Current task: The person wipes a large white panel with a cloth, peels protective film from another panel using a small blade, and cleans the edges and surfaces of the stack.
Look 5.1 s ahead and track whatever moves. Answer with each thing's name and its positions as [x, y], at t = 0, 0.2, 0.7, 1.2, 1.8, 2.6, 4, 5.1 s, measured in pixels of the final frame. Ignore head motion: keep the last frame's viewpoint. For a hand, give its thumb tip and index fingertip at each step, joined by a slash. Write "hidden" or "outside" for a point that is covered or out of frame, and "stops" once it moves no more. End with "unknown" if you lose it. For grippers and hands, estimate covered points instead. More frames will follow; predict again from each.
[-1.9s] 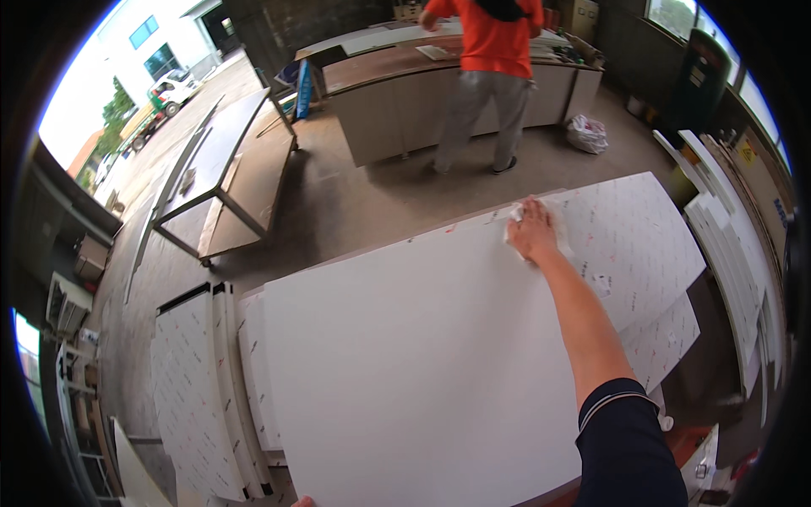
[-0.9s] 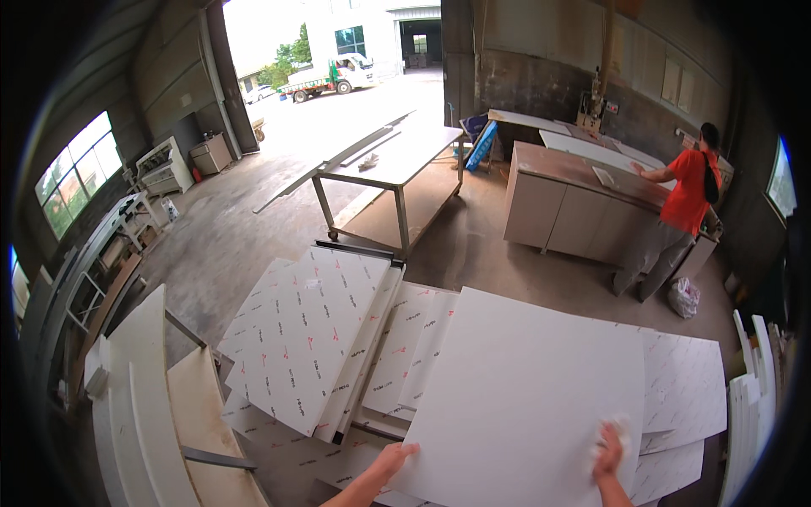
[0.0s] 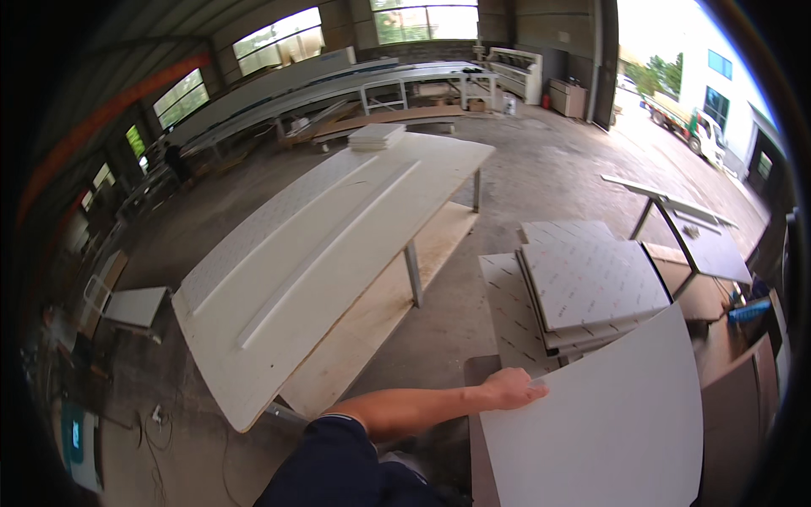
large white panel: [602, 425] [531, 355] [256, 225] [251, 324] [254, 315] [258, 328] [266, 311] [276, 303]
white wiping cloth: hidden hidden hidden hidden [361, 259] hidden [391, 396] [389, 406]
long narrow white strip: [323, 251] [323, 251] [323, 251] [323, 251] [323, 251] [323, 251] [310, 252] [305, 245]
left hand: [544, 391]/[517, 395] [444, 346]/[431, 358] [193, 312]/[204, 327] [140, 405]/[149, 392] [183, 435]/[190, 419] [245, 470]/[247, 456] [245, 327]/[233, 319] [238, 333]/[229, 324]
right hand: outside outside [493, 331]/[494, 321] [348, 286]/[349, 273] [345, 276]/[347, 270] [408, 331]/[405, 338] [381, 374]/[387, 379] [384, 381]/[390, 386]

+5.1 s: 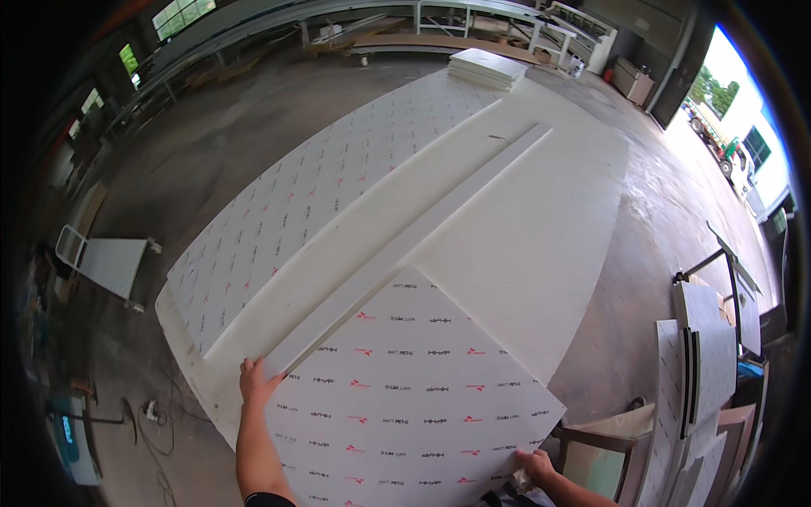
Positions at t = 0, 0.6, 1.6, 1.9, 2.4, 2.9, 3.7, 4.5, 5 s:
large white panel: [405, 399] [387, 391] [420, 363] [424, 369] [445, 357] stops
white wiping cloth: [523, 480] hidden [496, 460] [492, 465] [534, 484] outside outside outside outside
long narrow white strip: [405, 241] [375, 264] [491, 175] stops
left hand: [282, 377]/[263, 359] [286, 370]/[267, 356] [291, 441]/[279, 436] [284, 437]/[269, 431] [360, 455]/[340, 440] [536, 506]/[536, 492] [652, 465]/[653, 460] [675, 442]/[677, 417] [679, 444]/[678, 420]
right hand: [518, 452]/[516, 451] [528, 435]/[526, 432] [480, 429]/[481, 433] [476, 434]/[476, 433] [524, 449]/[517, 449] outside outside outside outside

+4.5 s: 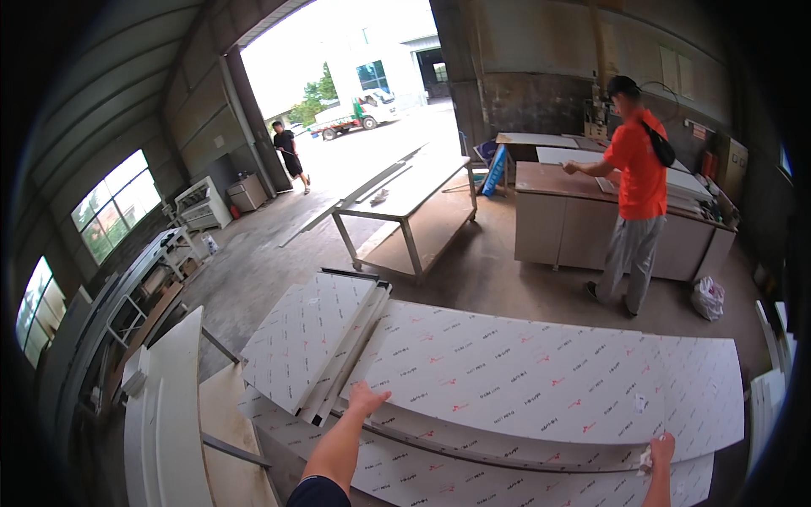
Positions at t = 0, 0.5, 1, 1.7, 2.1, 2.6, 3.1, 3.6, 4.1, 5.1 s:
white wiping cloth: [648, 458] [646, 464] [643, 467] [544, 502] [539, 504] [539, 504] [539, 504] [539, 504] [539, 504] outside
long panel with printed film and label: [513, 380] [509, 387] [499, 388] [511, 398] stops
left hand: [383, 395]/[357, 386] [379, 396]/[359, 387] [366, 406]/[344, 399] outside outside outside outside outside/[408, 501] [442, 487]/[446, 481] outside
right hand: [650, 441]/[657, 434] [657, 447]/[663, 449] [649, 454]/[655, 455] [571, 489]/[562, 491] outside outside outside outside outside outside

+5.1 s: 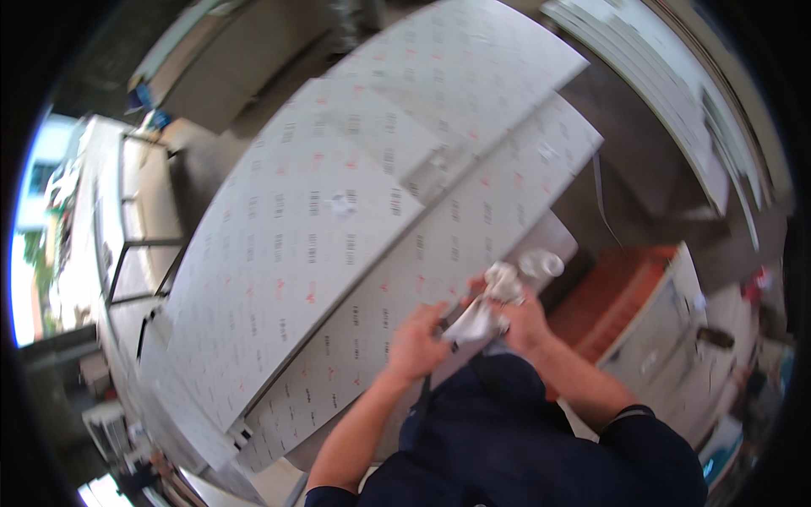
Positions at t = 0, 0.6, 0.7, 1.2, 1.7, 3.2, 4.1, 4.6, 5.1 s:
white wiping cloth: [487, 307] [538, 266] [547, 255] [575, 254] [572, 235] [370, 162] [285, 159] [227, 239] [189, 313]
clear plastic bottle: [540, 265] [537, 267] [537, 264] [544, 245] [555, 245] [479, 212] hidden hidden hidden
left hand: [448, 330]/[443, 310] [385, 349]/[380, 336] [381, 353]/[375, 340] [343, 334]/[338, 321] [288, 289]/[278, 276] [283, 288]/[268, 274] [292, 281]/[274, 267] [250, 353]/[233, 343] [228, 400]/[215, 400]
right hand: [492, 300]/[488, 274] [535, 266]/[542, 255] [542, 260]/[547, 250] [578, 237]/[570, 239] [569, 233]/[576, 227] [365, 163]/[356, 135] [279, 158]/[277, 150] [219, 246]/[216, 231] [175, 340]/[168, 324]

